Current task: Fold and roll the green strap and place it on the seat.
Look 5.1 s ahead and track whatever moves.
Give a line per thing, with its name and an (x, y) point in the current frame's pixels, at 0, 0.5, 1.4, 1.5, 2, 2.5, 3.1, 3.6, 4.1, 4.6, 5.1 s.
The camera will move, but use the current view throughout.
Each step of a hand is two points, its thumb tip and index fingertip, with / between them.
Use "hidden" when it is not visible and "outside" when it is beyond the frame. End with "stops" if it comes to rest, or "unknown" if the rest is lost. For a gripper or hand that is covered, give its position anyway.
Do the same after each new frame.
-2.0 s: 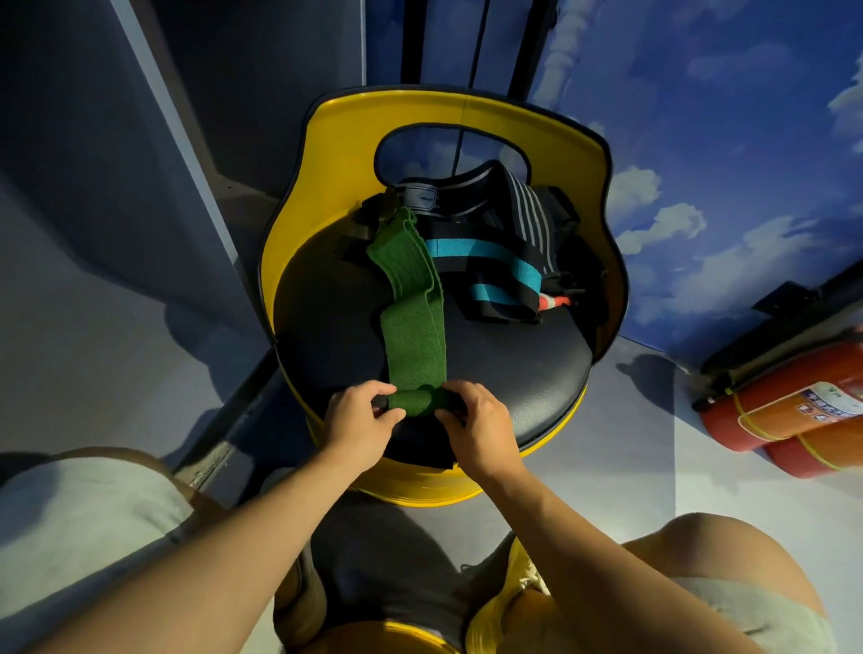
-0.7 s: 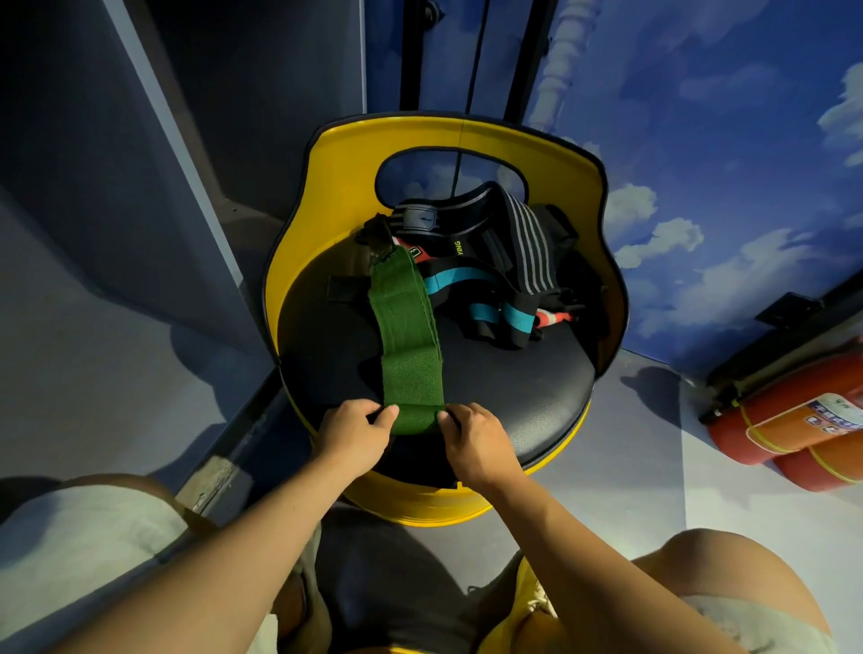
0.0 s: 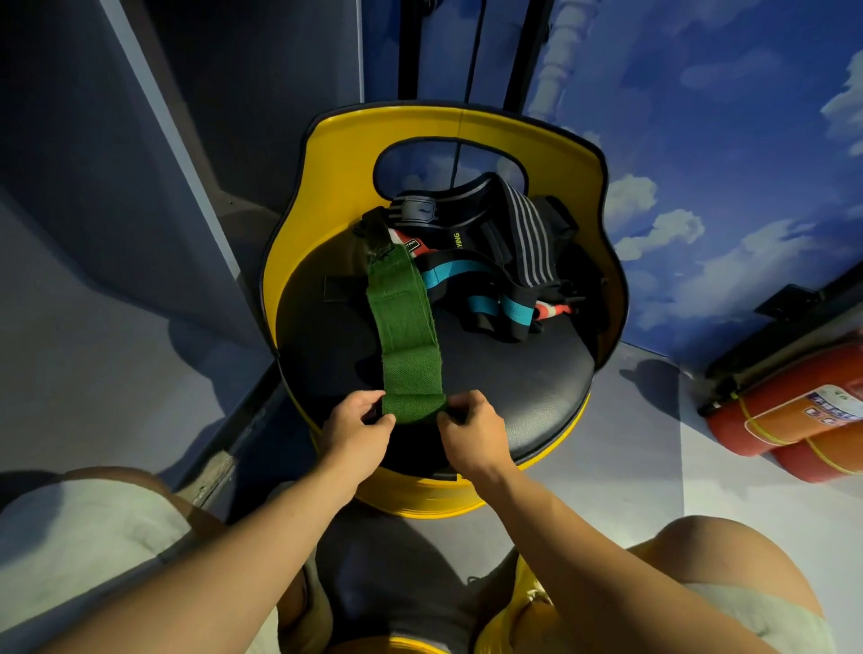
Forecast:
left hand: (388, 416)/(384, 391) (389, 377)/(377, 376) (385, 375)/(374, 385) (384, 368)/(374, 378) (391, 399)/(378, 369) (383, 361)/(368, 369) (382, 395)/(377, 368) (378, 351)/(375, 357) (388, 371)/(378, 367) (383, 340)/(377, 354) (389, 363)/(374, 363)
right hand: (445, 414)/(447, 404) (437, 378)/(444, 383) (427, 384)/(440, 402) (426, 376)/(440, 392) (438, 406)/(435, 386) (428, 370)/(438, 389) (433, 397)/(440, 382) (429, 358)/(440, 367) (435, 380)/(439, 379) (430, 347)/(436, 359) (437, 368)/(439, 369)

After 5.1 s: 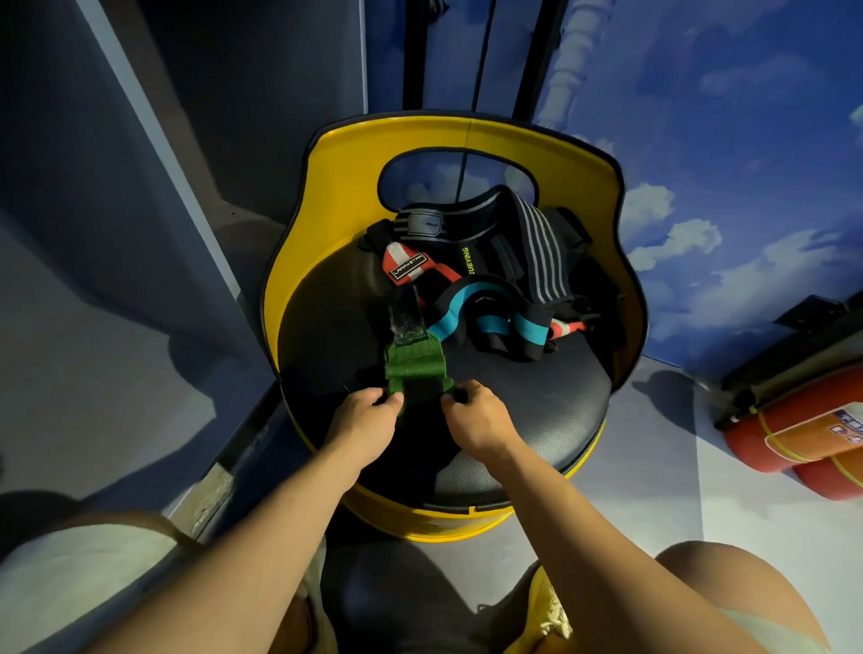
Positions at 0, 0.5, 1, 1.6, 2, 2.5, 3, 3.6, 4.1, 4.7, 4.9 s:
green strap: (417, 369) (413, 366) (418, 363) (441, 339) (441, 309) (446, 299) (483, 264) (496, 230) (516, 212) (491, 243) (489, 246)
black strap with teal stripe: (475, 289) (475, 289) (475, 289) (475, 289) (439, 324) (396, 365) (416, 325) (445, 307) (540, 314) stops
left hand: (396, 389)/(381, 387) (389, 359)/(383, 367) (400, 352)/(388, 356) (385, 326)/(384, 335) (385, 332)/(395, 372) (393, 347)/(379, 355) (372, 355)/(360, 359) (398, 320)/(387, 314) (445, 195)/(474, 241) (477, 272)/(469, 235) (482, 285)/(461, 234)
right hand: (447, 394)/(449, 394) (429, 355)/(441, 385) (438, 344)/(429, 358) (459, 311)/(456, 319) (461, 276)/(460, 303) (469, 268)/(467, 305) (511, 237)/(504, 274) (536, 202)/(514, 235) (550, 196)/(518, 203) (505, 271)/(501, 245) (502, 280)/(503, 247)

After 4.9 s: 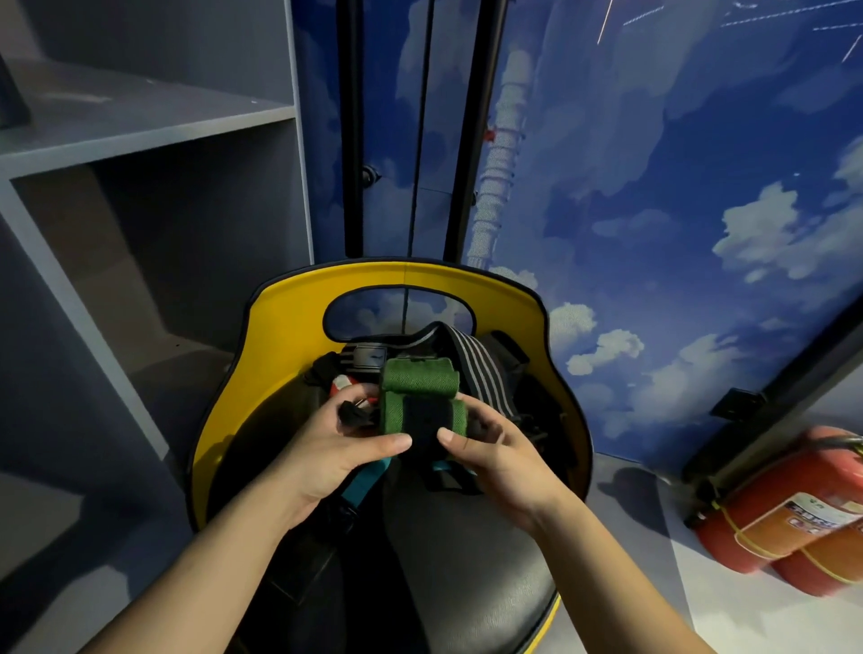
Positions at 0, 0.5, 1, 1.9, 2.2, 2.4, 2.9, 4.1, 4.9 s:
green strap: (422, 402) (429, 414) (440, 437) (446, 439) (446, 436) (443, 437) (422, 410) (419, 387) (439, 409)
left hand: (414, 452)/(395, 389) (417, 465)/(405, 403) (420, 486)/(420, 421) (418, 489)/(414, 423) (422, 485)/(413, 424) (423, 483)/(409, 425) (422, 418)/(383, 406) (381, 394)/(394, 402) (413, 439)/(415, 404)
right hand: (438, 435)/(437, 398) (463, 392)/(453, 385) (470, 378)/(471, 396) (486, 376)/(482, 376) (491, 376)/(492, 380) (497, 364)/(485, 361) (479, 365)/(478, 385) (439, 410)/(469, 410) (443, 411)/(429, 403)

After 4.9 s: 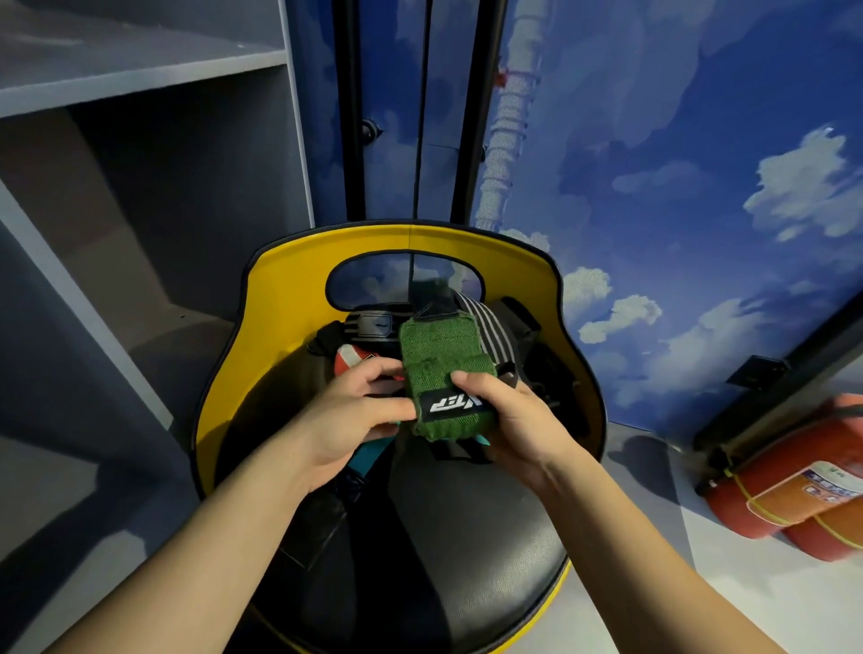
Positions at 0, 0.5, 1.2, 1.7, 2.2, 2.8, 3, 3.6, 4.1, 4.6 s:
green strap: (446, 378) (451, 399) (440, 403) (402, 356) (419, 358) (426, 362) (425, 363) (448, 394) (441, 473) (434, 481)
left hand: (419, 408)/(421, 373) (434, 423)/(427, 382) (429, 409)/(413, 382) (380, 353)/(365, 345) (389, 361)/(397, 363) (425, 367)/(414, 334) (419, 365)/(411, 337) (433, 404)/(430, 381) (438, 525)/(412, 451) (422, 522)/(409, 482)
right hand: (451, 379)/(435, 371) (473, 358)/(453, 366) (484, 329)/(482, 359) (434, 380)/(466, 371) (429, 371)/(460, 363) (435, 358)/(431, 361) (440, 358)/(429, 357) (455, 416)/(454, 386) (428, 513)/(448, 461) (420, 519)/(444, 471)

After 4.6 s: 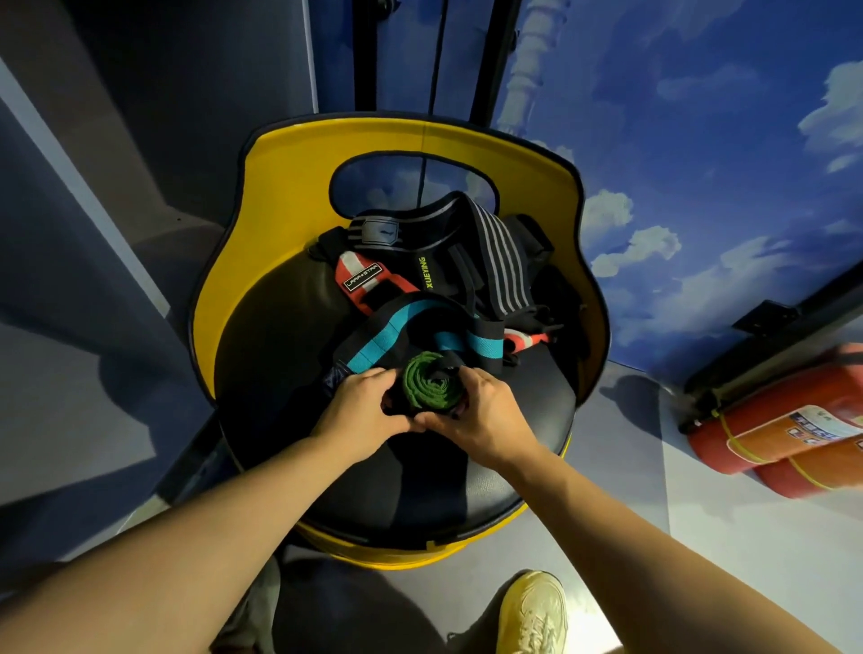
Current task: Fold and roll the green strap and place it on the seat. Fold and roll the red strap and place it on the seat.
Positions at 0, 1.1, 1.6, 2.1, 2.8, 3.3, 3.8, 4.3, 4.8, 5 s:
green strap: (431, 384) (377, 312) (283, 276) (271, 261) stops
left hand: (417, 421)/(406, 385) (361, 354)/(341, 307) (283, 308)/(253, 275) (265, 290)/(240, 262) (265, 277)/(246, 257) (274, 271)/(269, 265) (334, 318)/(340, 319) (353, 258)/(344, 252) (352, 269)/(362, 276) (339, 276)/(349, 277)
right hand: (415, 417)/(442, 376) (385, 349)/(397, 306) (291, 297)/(297, 261) (278, 282)/(290, 257) (287, 282)/(305, 247) (311, 274)/(313, 272) (390, 332)/(390, 335) (391, 266)/(397, 252) (374, 278)/(380, 282) (378, 271)/(384, 272)

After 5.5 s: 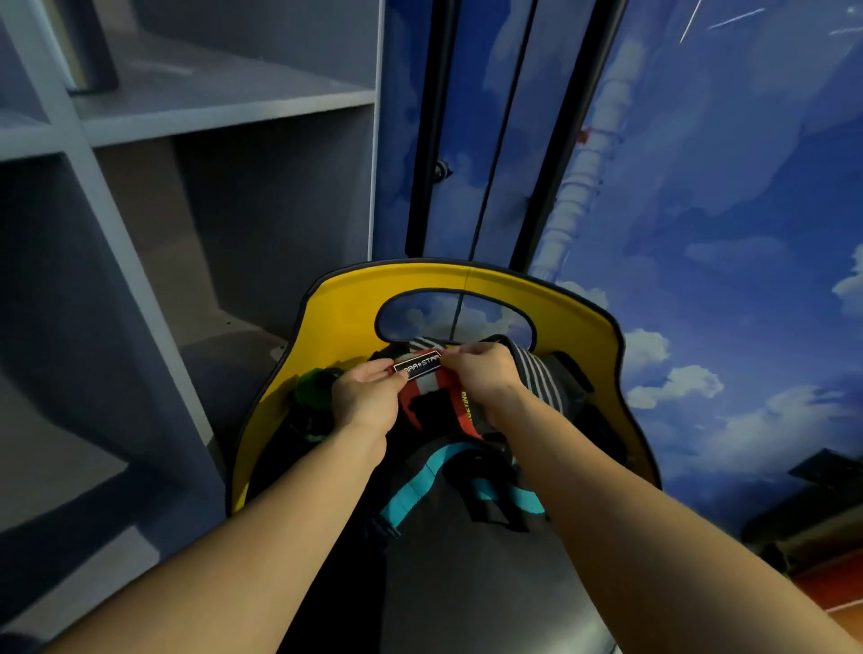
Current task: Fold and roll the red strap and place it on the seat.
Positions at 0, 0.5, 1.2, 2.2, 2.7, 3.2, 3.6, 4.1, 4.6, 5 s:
red strap with white stripe: (425, 382) (463, 382) (458, 406) (473, 433) (472, 437) (484, 399) (507, 382) (539, 313) (548, 246) (651, 131)
black strap with grey stripes: (523, 364) (523, 364) (523, 364) (506, 349) (506, 349) (542, 409) (579, 426) stops
left hand: (402, 377)/(391, 362) (431, 352)/(420, 348) (435, 382)/(436, 367) (448, 360)/(419, 371) (425, 375)/(416, 374) (407, 392)/(396, 392) (442, 346)/(439, 330) (513, 205)/(496, 195) (546, 72)/(540, 66) outside
right hand: (439, 352)/(439, 359) (476, 352)/(483, 338) (503, 347)/(480, 367) (464, 399)/(460, 391) (463, 406)/(456, 397) (500, 341)/(503, 339) (521, 280)/(529, 274) (588, 124)/(598, 118) (647, 79)/(624, 101) outside

